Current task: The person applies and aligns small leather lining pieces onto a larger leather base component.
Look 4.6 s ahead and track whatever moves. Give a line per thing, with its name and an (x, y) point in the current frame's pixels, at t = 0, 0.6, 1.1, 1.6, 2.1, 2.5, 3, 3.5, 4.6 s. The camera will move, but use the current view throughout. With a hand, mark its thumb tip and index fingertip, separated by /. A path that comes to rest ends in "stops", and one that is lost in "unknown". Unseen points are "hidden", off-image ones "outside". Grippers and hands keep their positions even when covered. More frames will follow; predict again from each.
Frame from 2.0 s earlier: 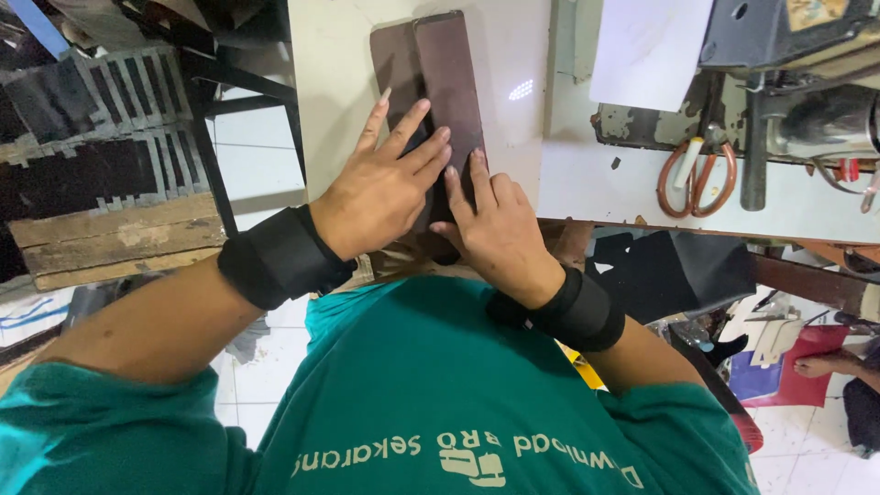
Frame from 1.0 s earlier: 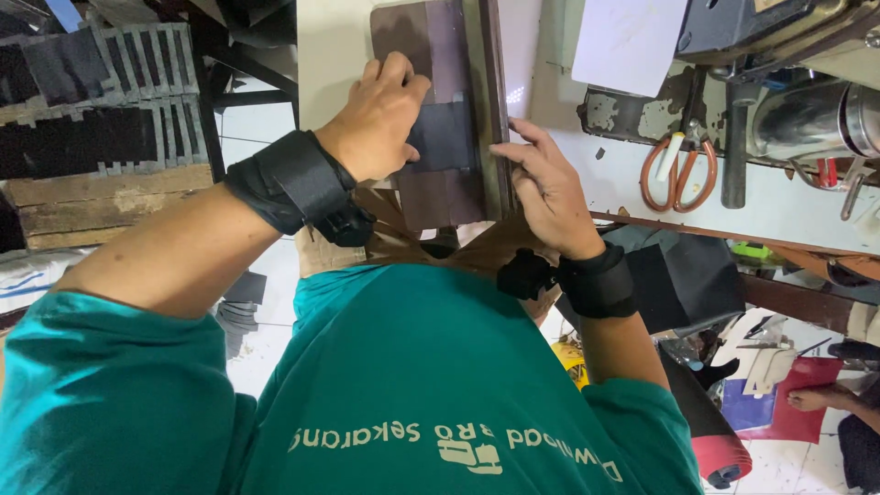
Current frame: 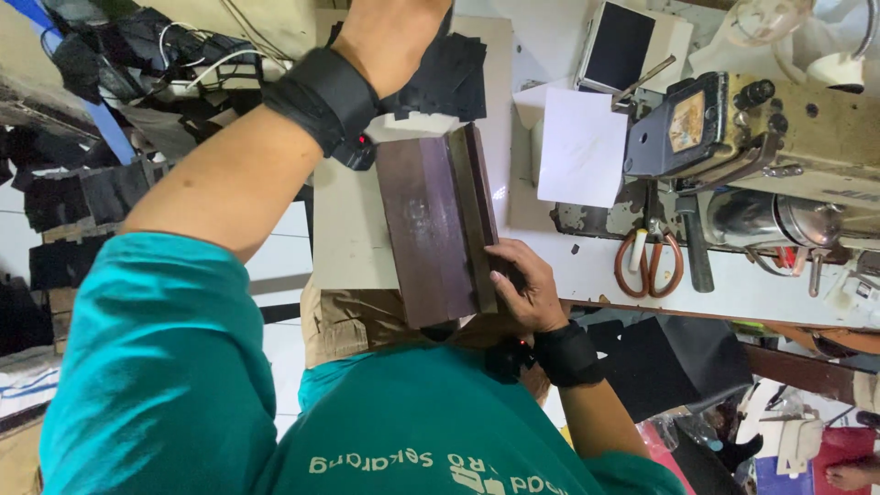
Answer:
brown hinged folding board: (439, 227) (440, 228) (442, 229) (443, 223) (464, 216) (466, 217) (471, 216) (471, 215) (426, 213)
small black lining piece: (415, 158) (418, 42) hidden hidden hidden hidden hidden hidden hidden
small black lining piece: hidden hidden hidden hidden (188, 248) (188, 248) (194, 246) (170, 270) (412, 232)
right hand: (494, 273)/(490, 249) (497, 271)/(493, 249) (499, 272)/(494, 251) (497, 269)/(493, 248) (507, 264)/(519, 223) (509, 264)/(521, 224) (515, 263)/(523, 228) (514, 261)/(521, 226) (470, 246)/(488, 196)

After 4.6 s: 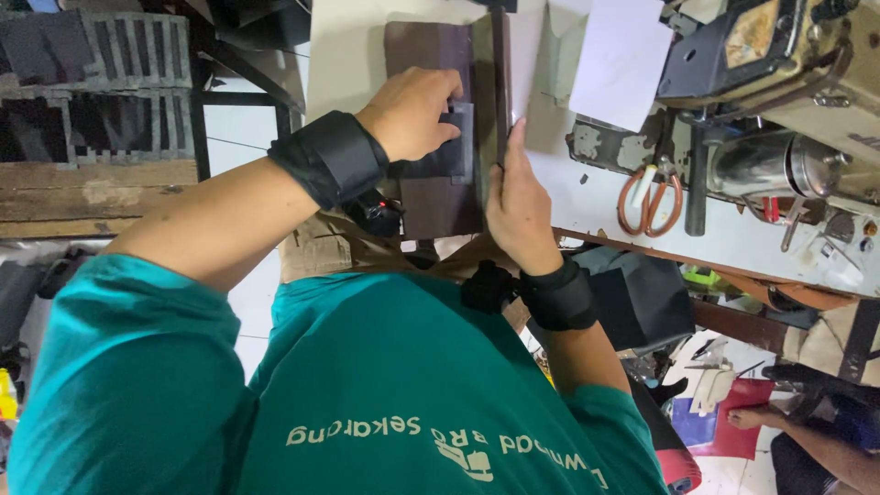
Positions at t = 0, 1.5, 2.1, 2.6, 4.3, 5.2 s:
brown hinged folding board: (448, 127) (444, 121) (448, 130) (448, 129) (467, 128) (481, 135)
small black lining piece: (439, 144) (458, 144) (443, 131) (446, 141) hidden hidden
left hand: (453, 131)/(449, 100) (454, 185)/(450, 132) (429, 180)/(457, 142) (440, 182)/(460, 120) unknown
right hand: (492, 173)/(526, 116) (484, 207)/(493, 126) (449, 222)/(463, 167) (460, 216)/(479, 158) (522, 204)/(539, 158) (525, 207)/(541, 168)

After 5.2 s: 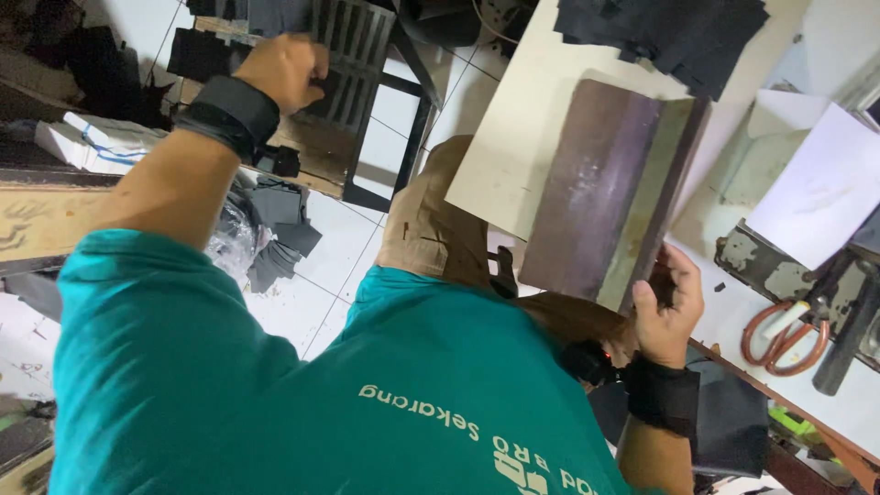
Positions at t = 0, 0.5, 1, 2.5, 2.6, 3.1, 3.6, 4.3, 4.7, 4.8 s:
brown hinged folding board: (615, 195) (618, 199) (626, 200) (603, 177) (606, 176) (604, 175) (608, 179) (601, 185) stops
small black lining piece: (314, 94) (314, 94) (313, 94) (597, 201) (602, 200) (616, 203) (616, 204) (609, 186) (600, 190) (601, 204)
left hand: (320, 89)/(321, 65) (321, 100)/(334, 57) (319, 97)/(318, 83) (598, 191)/(618, 160) (584, 203)/(612, 171) (586, 223)/(607, 178) (589, 234)/(605, 177) (569, 229)/(606, 203) (565, 236)/(600, 206) (567, 235)/(610, 202)
right hand: (636, 280)/(664, 247) (643, 282)/(667, 249) (652, 282)/(674, 250) (617, 238)/(684, 202) (607, 235)/(688, 203) (604, 238)/(688, 201) (622, 256)/(668, 199) (571, 271)/(608, 226) (565, 271)/(605, 224) (573, 274)/(615, 225)

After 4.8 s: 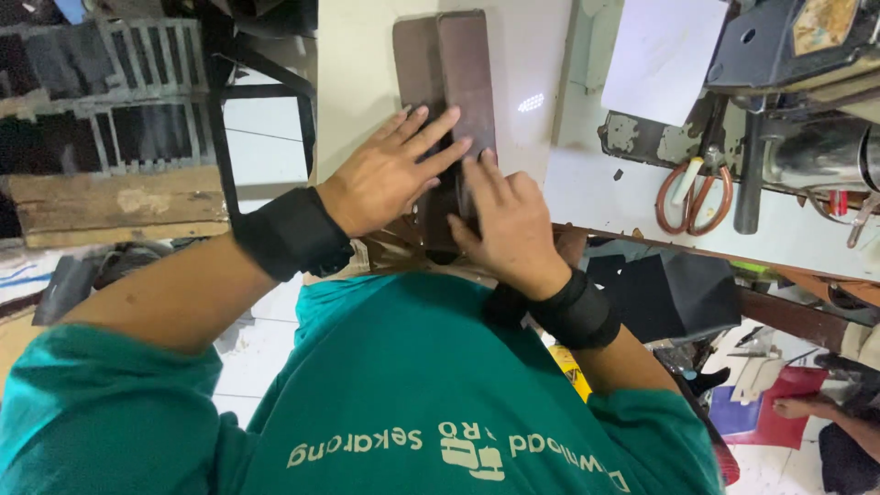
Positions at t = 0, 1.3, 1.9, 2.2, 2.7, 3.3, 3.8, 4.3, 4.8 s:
brown hinged folding board: (447, 127) (457, 121) (459, 125) (457, 125) (488, 115) (496, 119) (494, 120) (499, 118) (502, 113)
small black lining piece: (439, 146) (442, 159) outside hidden hidden hidden hidden hidden hidden
small black lining piece: hidden hidden hidden hidden (91, 119) (91, 119) (91, 119) (104, 120) (79, 176)
left hand: (437, 184)/(462, 134) (476, 133)/(472, 111) outside outside (122, 100)/(99, 78) (179, 117)/(160, 76) (180, 119)/(164, 69) (174, 116)/(153, 85) (177, 179)/(169, 164)
right hand: (455, 222)/(472, 158) (518, 194)/(537, 144) (522, 198)/(538, 149) (521, 195)/(535, 151) (543, 191)/(549, 157) (546, 189)/(555, 154) (546, 189)/(555, 154) (549, 188)/(559, 151) (550, 182)/(559, 149)

